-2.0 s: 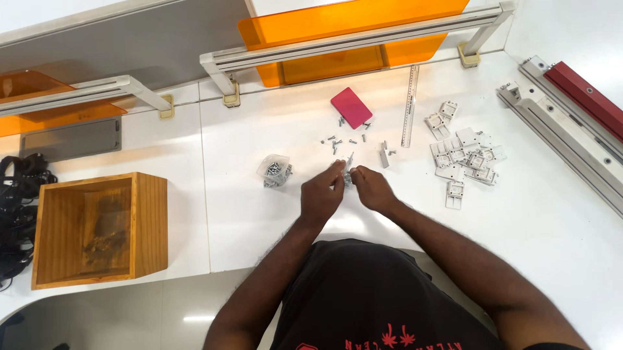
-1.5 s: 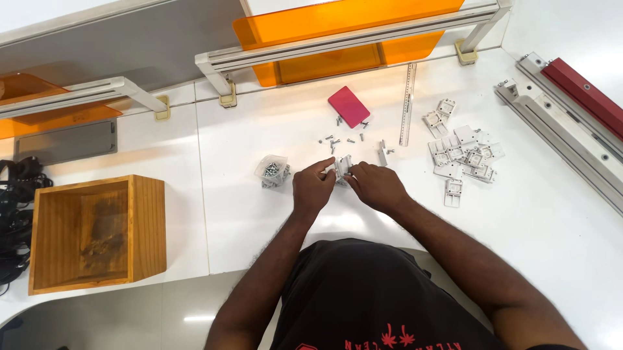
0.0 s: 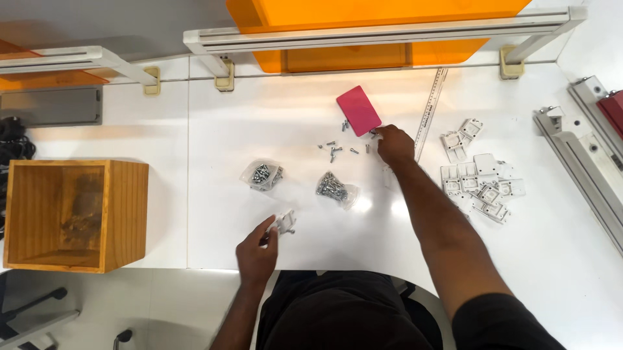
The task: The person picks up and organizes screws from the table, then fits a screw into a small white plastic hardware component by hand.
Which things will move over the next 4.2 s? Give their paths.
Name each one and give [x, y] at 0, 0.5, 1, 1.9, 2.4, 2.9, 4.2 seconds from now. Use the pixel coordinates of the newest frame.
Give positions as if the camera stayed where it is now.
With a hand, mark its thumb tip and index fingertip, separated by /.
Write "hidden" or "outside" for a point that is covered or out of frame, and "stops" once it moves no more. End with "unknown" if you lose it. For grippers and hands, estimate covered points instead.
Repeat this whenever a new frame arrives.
white plastic bracket: [284, 223] [300, 210] [344, 211] [347, 221] [342, 221] stops
small metal screw: [375, 134] [374, 152] [350, 219] hidden hidden hidden hidden
left hand: [275, 228]/[272, 216] [291, 214]/[289, 202] [333, 212]/[335, 198] [338, 224]/[343, 210] [335, 217]/[338, 204] [331, 216]/[334, 202] [328, 217]/[332, 204]
right hand: [380, 142]/[376, 133] [372, 158]/[372, 151] [353, 216]/[354, 205] [353, 218]/[362, 219] [350, 227]/[353, 214] stops

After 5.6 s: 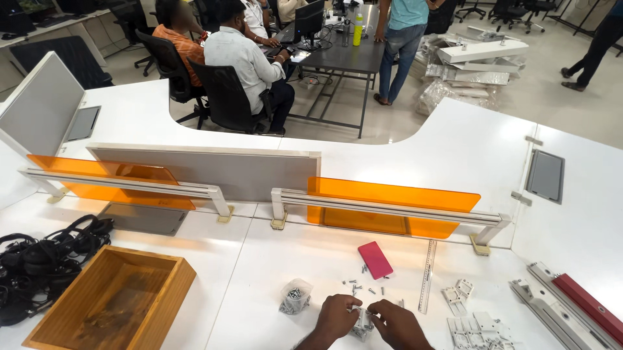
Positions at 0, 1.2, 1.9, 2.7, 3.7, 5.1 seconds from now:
right hand: [372, 319]/[370, 308] [371, 309]/[372, 303] [371, 299]/[373, 314] [372, 295]/[371, 315] [371, 299]/[371, 316] [370, 303]/[371, 305]

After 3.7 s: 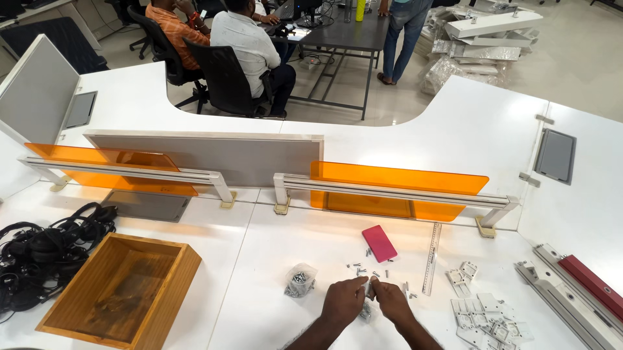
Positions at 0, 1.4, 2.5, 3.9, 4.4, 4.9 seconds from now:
right hand: [372, 280]/[372, 296] [372, 284]/[373, 285] [375, 277]/[374, 294] [369, 283]/[374, 283] stops

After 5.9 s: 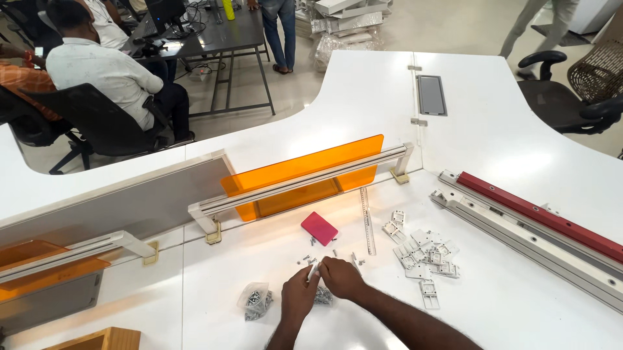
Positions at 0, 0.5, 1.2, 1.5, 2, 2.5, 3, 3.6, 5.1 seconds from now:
white plastic bracket: [313, 272] [313, 275] [314, 269] [317, 277] [324, 281] [328, 270] [325, 284] [354, 290] [369, 274]
left hand: [318, 273]/[313, 268] [313, 275]/[313, 284] [314, 271]/[311, 270] [312, 270]/[313, 275] [320, 273]/[317, 285] [325, 273]/[324, 270] [321, 279]/[322, 285] [349, 294]/[353, 295] [345, 275]/[343, 273]
right hand: [321, 265]/[326, 272] [318, 276]/[324, 273] [319, 265]/[324, 272] [324, 281]/[329, 275] [330, 284]/[337, 282] [332, 270]/[330, 284] [333, 284]/[337, 282] [360, 292]/[367, 299] [466, 296]/[499, 300]

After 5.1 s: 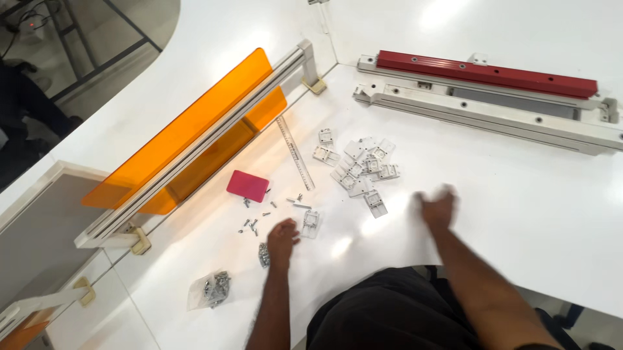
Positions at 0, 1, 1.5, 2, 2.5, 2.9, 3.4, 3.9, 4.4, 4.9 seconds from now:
white plastic bracket: [375, 203] [370, 201] [253, 269] [228, 298] [235, 274] [253, 262] [254, 259] [249, 261] [252, 260] [254, 258]
small metal screw: [274, 204] [274, 204] [274, 204] [273, 198] [261, 220] [247, 248] [247, 258] [245, 266] stops
left hand: [292, 224]/[292, 221] [269, 241]/[261, 235] [238, 256]/[261, 249] [208, 291]/[232, 273] [215, 265]/[243, 251] [231, 249]/[257, 244] [230, 244]/[261, 235] [224, 245]/[254, 234] [228, 244]/[261, 236] [231, 244]/[265, 237]
right hand: [416, 195]/[448, 186] [359, 207]/[376, 195] [257, 283]/[255, 266] [286, 206]/[277, 200] [268, 223]/[268, 217] [254, 250]/[253, 241] [258, 257]/[254, 251] [256, 266]/[252, 258] [259, 266]/[254, 260] [256, 263]/[267, 259]

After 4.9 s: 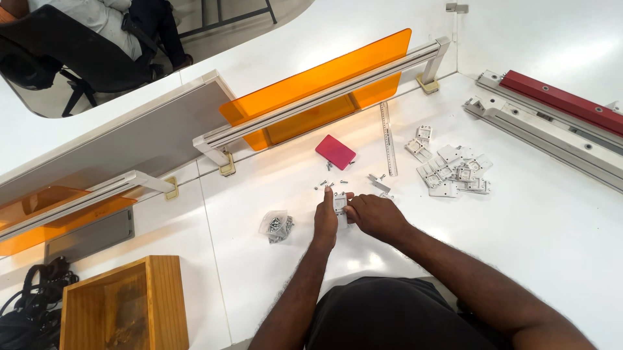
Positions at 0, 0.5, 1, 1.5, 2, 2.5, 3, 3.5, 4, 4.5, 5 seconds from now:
white plastic bracket: [341, 208] [336, 209] [341, 209] [347, 212] [346, 224] [322, 216] [322, 219] [300, 243] [289, 249] [331, 225] [359, 201]
small metal screw: hidden hidden hidden hidden hidden hidden hidden [334, 186] [334, 205] [336, 231] [366, 206]
left hand: [326, 189]/[351, 196] [320, 190]/[345, 197] [326, 190]/[348, 199] [338, 192]/[356, 204] [339, 201]/[356, 217] [311, 200]/[332, 210] [313, 206]/[324, 214] [287, 229]/[308, 234] [273, 233]/[302, 240] [311, 206]/[342, 215] [330, 181]/[369, 191]
right hand: [348, 209]/[355, 211] [350, 217]/[346, 203] [348, 211]/[354, 210] [356, 213]/[358, 220] [357, 229]/[358, 222] [332, 221]/[340, 225] [328, 217]/[329, 232] [338, 192]/[336, 186] [340, 197]/[341, 194] [340, 238]/[338, 230] [367, 211]/[368, 200]

